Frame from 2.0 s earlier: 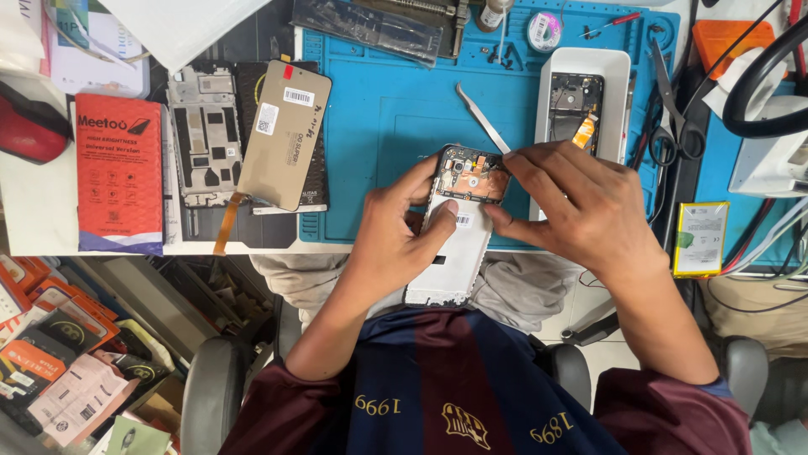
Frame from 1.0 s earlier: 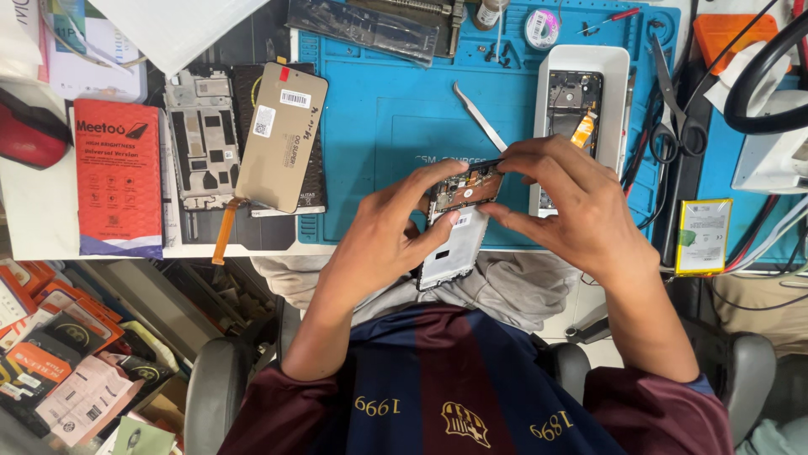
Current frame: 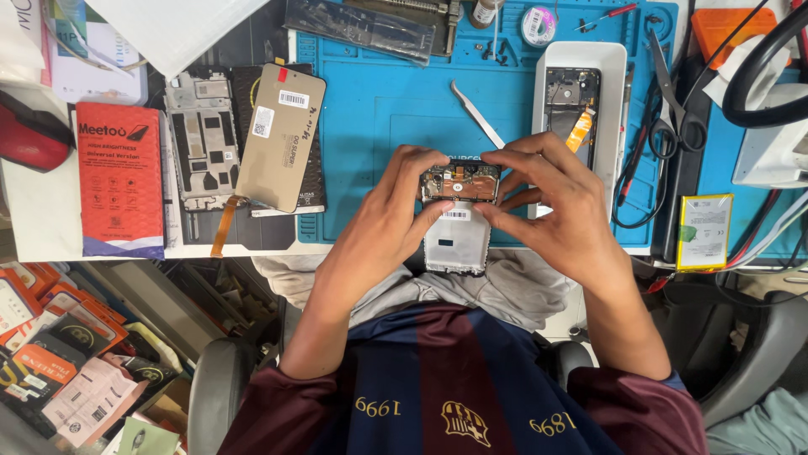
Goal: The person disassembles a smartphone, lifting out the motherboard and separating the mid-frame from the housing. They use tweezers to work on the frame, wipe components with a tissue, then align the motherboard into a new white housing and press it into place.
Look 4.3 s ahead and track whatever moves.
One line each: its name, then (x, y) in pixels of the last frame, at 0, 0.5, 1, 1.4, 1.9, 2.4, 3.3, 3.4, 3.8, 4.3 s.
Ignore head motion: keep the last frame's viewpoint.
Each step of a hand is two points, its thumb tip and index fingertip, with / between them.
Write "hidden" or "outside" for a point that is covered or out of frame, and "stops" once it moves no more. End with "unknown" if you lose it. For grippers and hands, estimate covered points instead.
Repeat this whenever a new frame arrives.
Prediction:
white phone mid-frame: (457, 225) (457, 224) (458, 224) (458, 220) (458, 204) (463, 197) (414, 182) (415, 183) (420, 170) (416, 152)
copper-shielded motherboard: (460, 185) (458, 187) (460, 189) (462, 188) (466, 174) (471, 182) (576, 92) stops
left hand: (451, 205)/(442, 157) (449, 204)/(434, 157) (450, 205)/(435, 160) (448, 200)/(436, 159) (447, 195)/(440, 153) (448, 192)/(446, 160) (393, 157)/(365, 105) (395, 159)/(373, 109) (395, 150)/(375, 102) (390, 146)/(354, 98)
right hand: (480, 209)/(483, 153) (481, 210)/(484, 159) (478, 215)/(491, 163) (477, 215)/(498, 165) (482, 197)/(506, 151) (494, 191)/(511, 173) (596, 87)/(611, 71) (594, 85)/(606, 67) (591, 100)/(589, 72) (579, 114)/(590, 80)

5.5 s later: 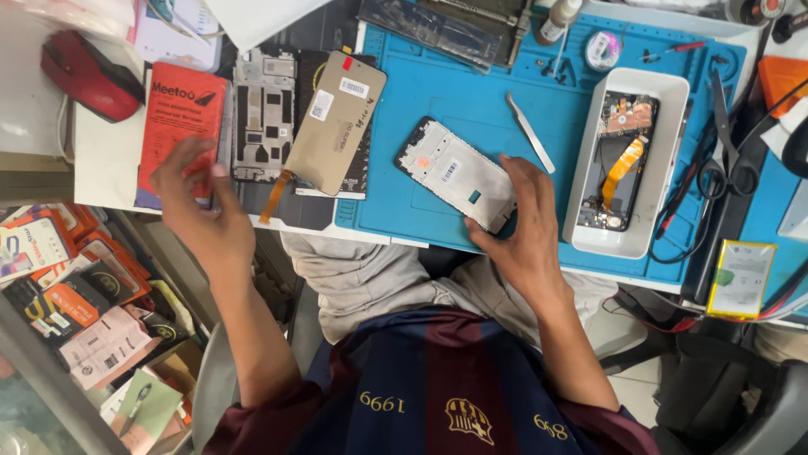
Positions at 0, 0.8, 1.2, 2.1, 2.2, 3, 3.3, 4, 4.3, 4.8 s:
white phone mid-frame: (457, 174) (480, 158) (490, 203) (524, 202) (526, 202) (606, 160) (604, 151) (467, 183) (464, 182) (467, 172)
gray pry pick: hidden hidden hidden hidden hidden (449, 115) (440, 86) (448, 83) stops
left hand: (215, 174)/(195, 143) (240, 276)/(98, 188) (443, 253)/(433, 122) (434, 189)/(455, 170) (435, 188)/(455, 159) (439, 112)/(443, 102) (432, 104)/(438, 69) (428, 161)/(449, 107) (415, 155)/(430, 114) (164, 125)/(129, 85)
right hand: (470, 223)/(504, 158) (542, 178)/(518, 180) (568, 222)/(531, 217) (614, 228)/(575, 221) (615, 228)/(576, 221) (670, 222)/(632, 196) (620, 216)/(604, 198) (485, 208)/(495, 176) (475, 221)/(493, 178) (487, 222)/(510, 154)

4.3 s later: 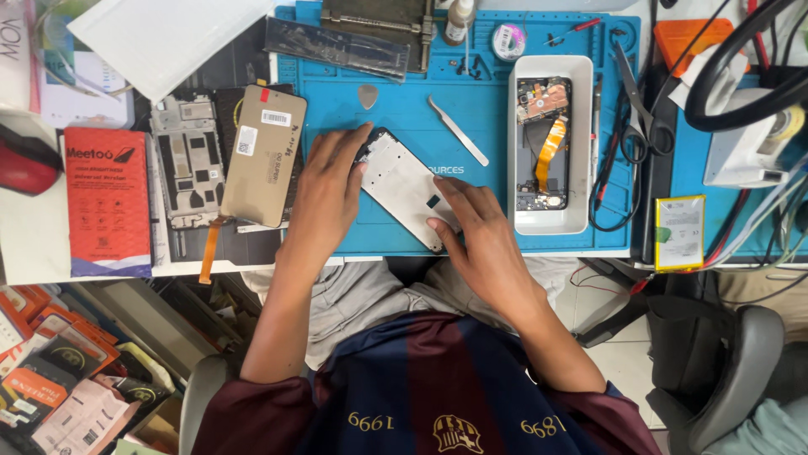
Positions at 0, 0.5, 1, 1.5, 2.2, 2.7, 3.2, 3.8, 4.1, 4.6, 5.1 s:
white phone mid-frame: (407, 188) (408, 178) (418, 174) stops
gray and black metal phone frame: (189, 163) (189, 163) (225, 121) (202, 154) (340, 267) (214, 345) (204, 179) (203, 152) (211, 145) (224, 156) (224, 156)
left hand: (362, 168)/(367, 126) (89, 189)/(43, 156) (255, 134)/(156, 89) (227, 154)/(111, 91) (242, 304)/(374, 164) outside/(225, 184) (228, 169)/(155, 97) (235, 152)/(159, 106) (238, 147)/(168, 114) (249, 150)/(187, 109) (229, 27)/outside
right hand: (431, 222)/(439, 177) (445, 220)/(452, 151) (455, 207)/(458, 141) (447, 209)/(452, 145) (449, 206)/(457, 143) (450, 204)/(457, 141) (445, 211)/(451, 149) (448, 225)/(464, 173) (684, 388)/outside (693, 397)/(755, 380) (709, 389)/(733, 360)

